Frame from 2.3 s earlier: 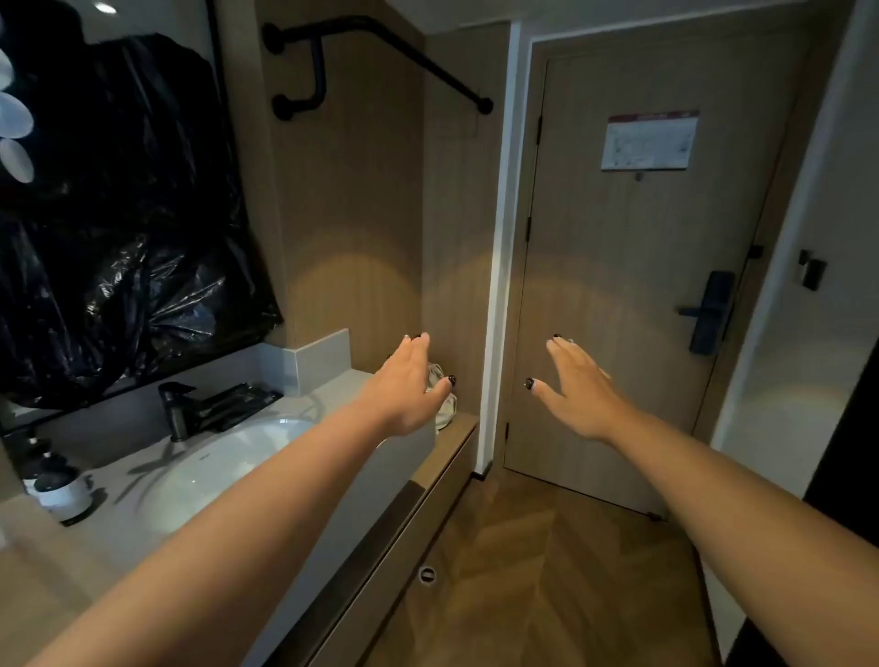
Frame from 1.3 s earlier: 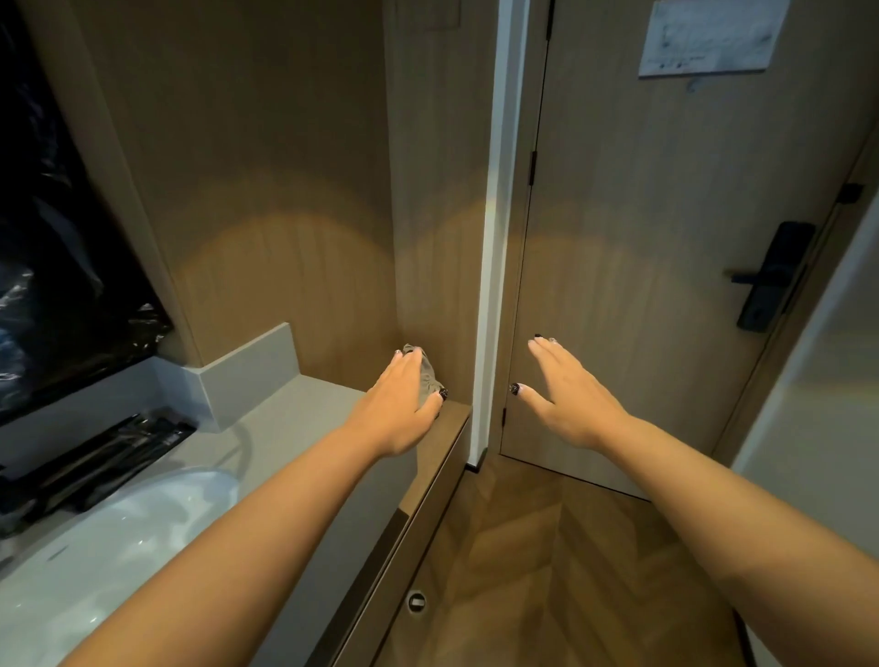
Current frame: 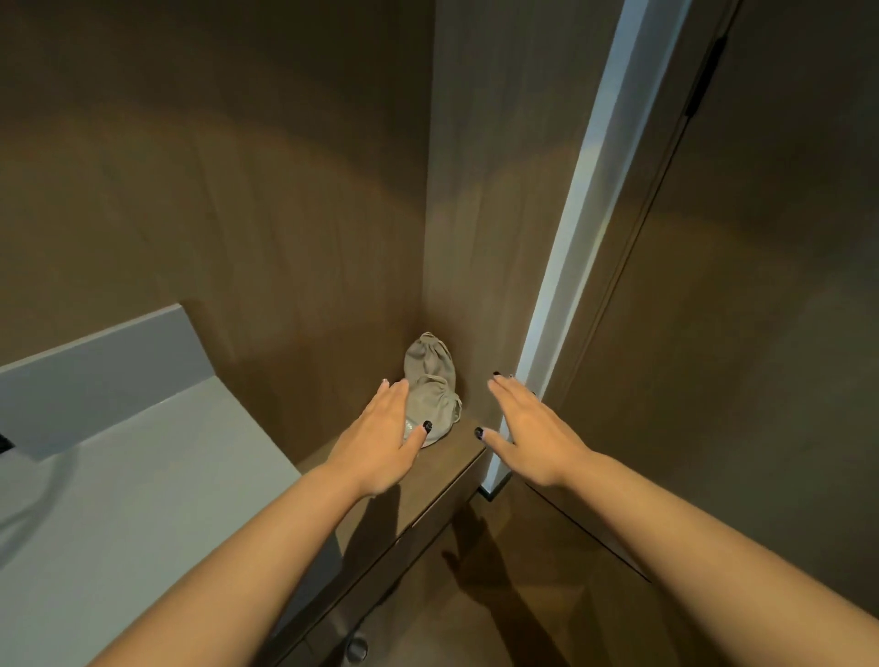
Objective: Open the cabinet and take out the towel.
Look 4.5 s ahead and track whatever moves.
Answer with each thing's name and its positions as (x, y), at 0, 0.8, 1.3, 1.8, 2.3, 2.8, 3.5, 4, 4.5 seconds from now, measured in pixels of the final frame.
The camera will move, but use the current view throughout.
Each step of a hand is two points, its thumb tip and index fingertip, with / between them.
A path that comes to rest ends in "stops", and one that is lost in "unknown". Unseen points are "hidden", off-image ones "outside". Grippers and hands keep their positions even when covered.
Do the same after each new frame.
wooden drop-down cabinet door: (442, 516) (442, 516) (442, 516) (442, 516) (402, 536) (410, 541) (431, 572) (433, 591) (435, 592)
left hand: (425, 419)/(405, 372) (473, 427)/(433, 405) (445, 512)/(411, 489) (436, 551)/(416, 533) (414, 550)/(400, 539) (416, 555)/(408, 545) (447, 603)/(437, 565) (463, 654)/(440, 606) (459, 630)/(438, 603)
right hand: (477, 425)/(487, 369) (495, 412)/(477, 380) (467, 498)/(449, 469) (447, 532)/(431, 513) (434, 535)/(424, 518) (434, 532)/(427, 522) (467, 571)/(442, 567) (489, 615)/(458, 592) (482, 622)/(453, 597)

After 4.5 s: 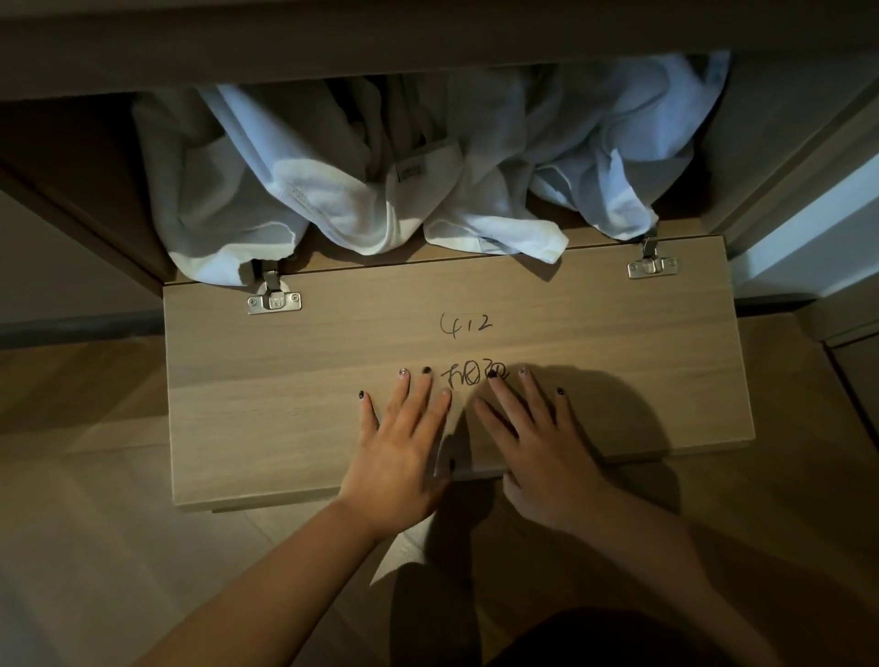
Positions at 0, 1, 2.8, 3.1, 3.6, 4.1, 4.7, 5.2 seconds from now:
white towel: (343, 176) (349, 175) (662, 358) (689, 416) (701, 405) hidden hidden hidden
white towel: (488, 186) (488, 186) (540, 177) (544, 178) (567, 162) hidden hidden hidden
left hand: (452, 467)/(442, 388) (408, 200)/(402, 209) (508, 242)/(511, 214) (544, 249)/(534, 151) (515, 198)/(505, 186) unknown
right hand: (512, 496)/(486, 406) (440, 251)/(446, 194) (707, 262)/(781, 170) (536, 445)/(547, 332) (614, 407)/(590, 371) unknown

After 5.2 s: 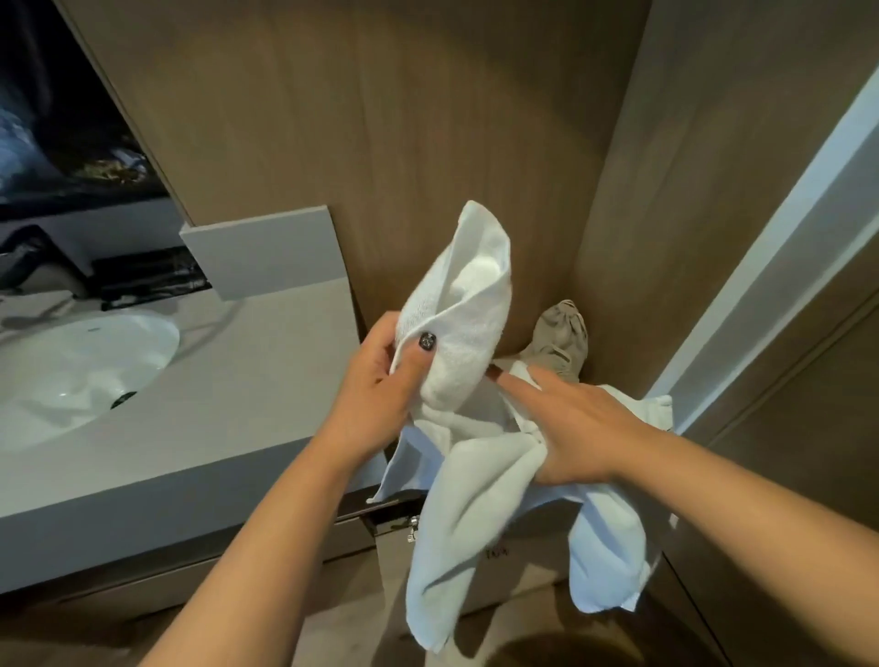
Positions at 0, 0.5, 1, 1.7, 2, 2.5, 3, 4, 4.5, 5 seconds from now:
white towel: (556, 488) (487, 423) (498, 308) (394, 277) (351, 248) (337, 263) (327, 252) (213, 164) (287, 280) (312, 306)
white towel: (453, 330) (370, 224) (350, 245) (265, 214) (174, 163) (190, 234) (265, 303) (238, 345) stops
left hand: (432, 330)/(444, 322) (342, 192)/(372, 195) (317, 236)/(282, 167) (254, 201)/(260, 178) (125, 132)/(130, 119) (151, 212)/(152, 195) (284, 316)/(276, 265) (112, 124)/(96, 99) (259, 277)/(261, 227) (279, 293)/(280, 251)
right hand: (504, 474)/(483, 372) (440, 359)/(438, 332) (447, 267)/(432, 252) (365, 231)/(349, 195) (320, 207)/(311, 172) (306, 223)/(297, 190) (298, 216)/(287, 184) (248, 137)/(250, 81) (275, 245)/(295, 214) (322, 296)/(327, 251)

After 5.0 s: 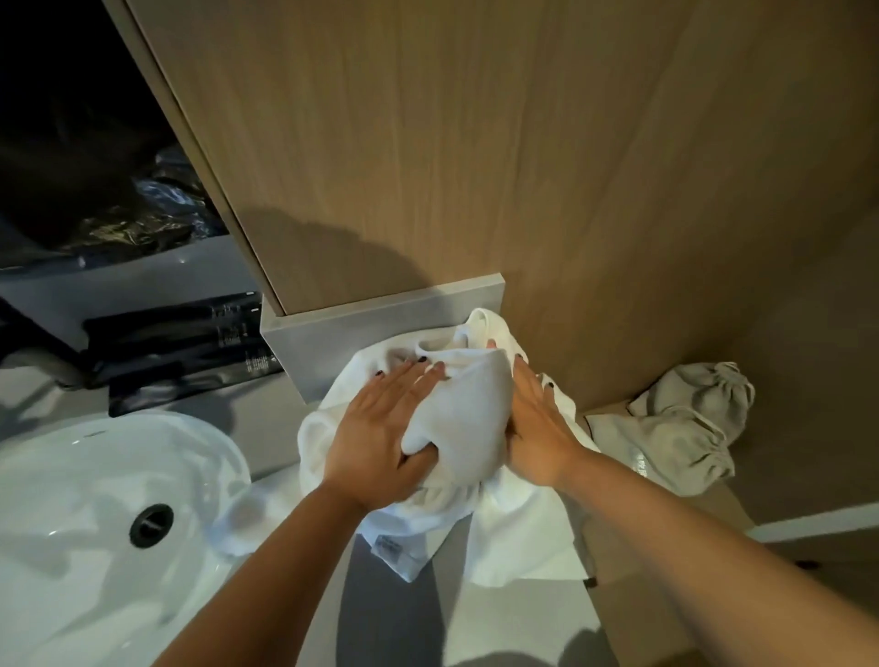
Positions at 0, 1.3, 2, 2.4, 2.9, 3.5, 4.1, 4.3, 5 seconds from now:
white towel: (467, 433) (464, 409) (464, 409) hidden hidden hidden hidden hidden hidden
white towel: (663, 567) (663, 567) (663, 567) (663, 567) (663, 567) (645, 565) (681, 621) (663, 618) (658, 645)
left hand: (438, 436)/(438, 363) outside/(804, 613) outside outside/(674, 646) (646, 632)/(638, 592) (624, 611)/(607, 576) (648, 603)/(649, 609) (641, 604)/(642, 611) (619, 578)/(633, 594)
right hand: (483, 417)/(492, 343) outside/(875, 563) outside/(789, 629) (699, 657)/(694, 611) (648, 578)/(653, 554) (654, 553)/(651, 557) (691, 590)/(691, 597) (660, 608)/(662, 580) (657, 644)/(659, 647)

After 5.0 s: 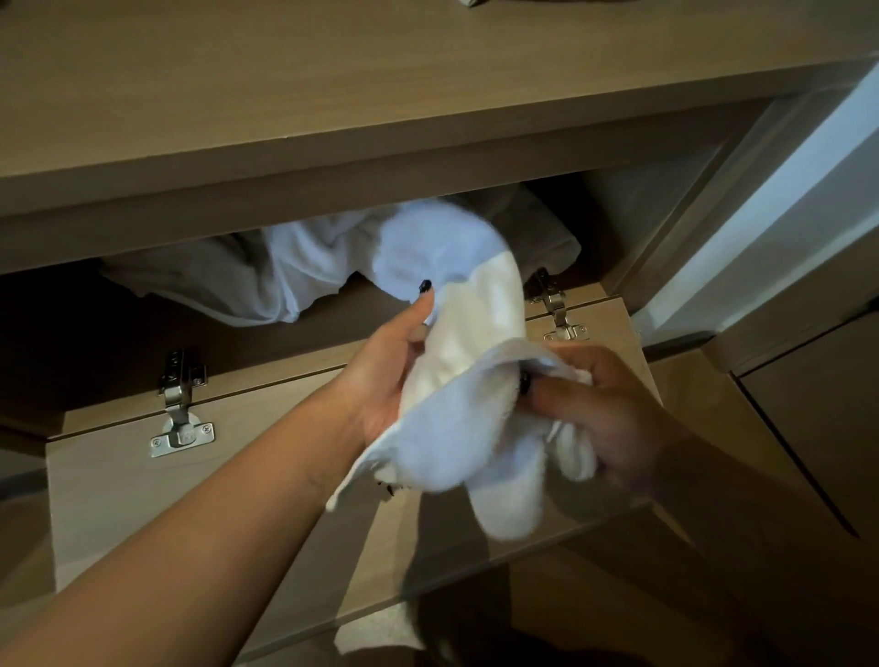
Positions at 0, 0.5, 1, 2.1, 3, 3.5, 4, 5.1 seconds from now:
white towel: (467, 371) (447, 378) (461, 428) (423, 476) (357, 576) (467, 485) (455, 447) hidden
white towel: (233, 275) (233, 275) (233, 275) (227, 287) (308, 391) (340, 365) (337, 340) hidden
left hand: (442, 297)/(482, 340) (432, 407)/(459, 400) (434, 377)/(441, 338) (288, 304)/(279, 306) (351, 367)/(325, 338) (297, 337)/(290, 347) (385, 387)/(299, 287) unknown
right hand: (493, 405)/(485, 395) (495, 431)/(505, 256) (514, 407)/(484, 368) (462, 445)/(451, 369) (442, 494)/(408, 429) (503, 473)/(470, 411) (437, 431)/(397, 376) unknown

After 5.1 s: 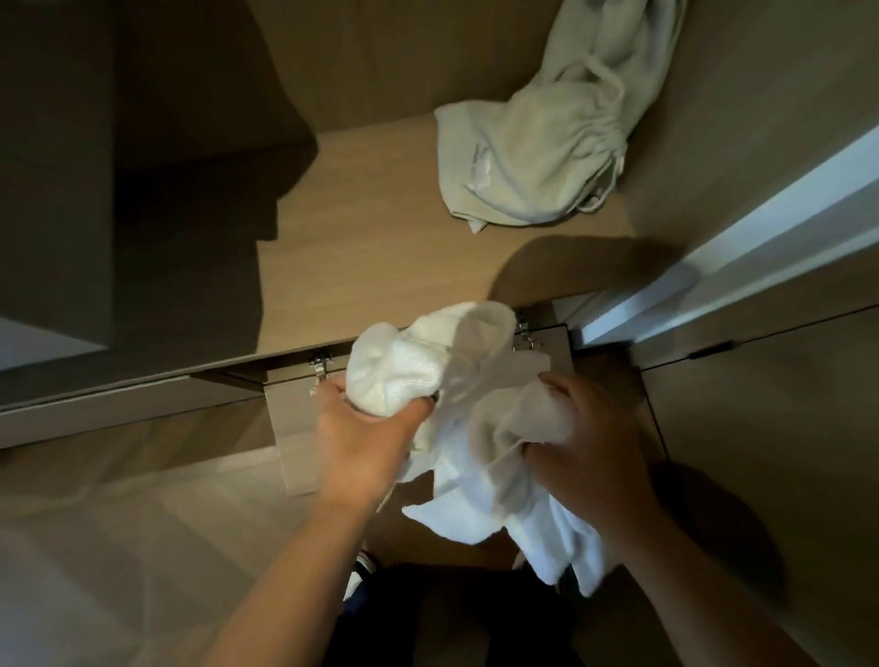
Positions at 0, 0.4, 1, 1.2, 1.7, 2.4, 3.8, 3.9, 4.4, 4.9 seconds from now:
white towel: (522, 474) (581, 532) hidden hidden hidden hidden hidden hidden hidden hidden
white towel: (419, 364) (309, 261) hidden hidden hidden hidden hidden hidden hidden hidden
left hand: (425, 394)/(369, 377) (270, 347)/(130, 321) unknown
right hand: (536, 445)/(536, 380) (651, 453)/(660, 316) unknown

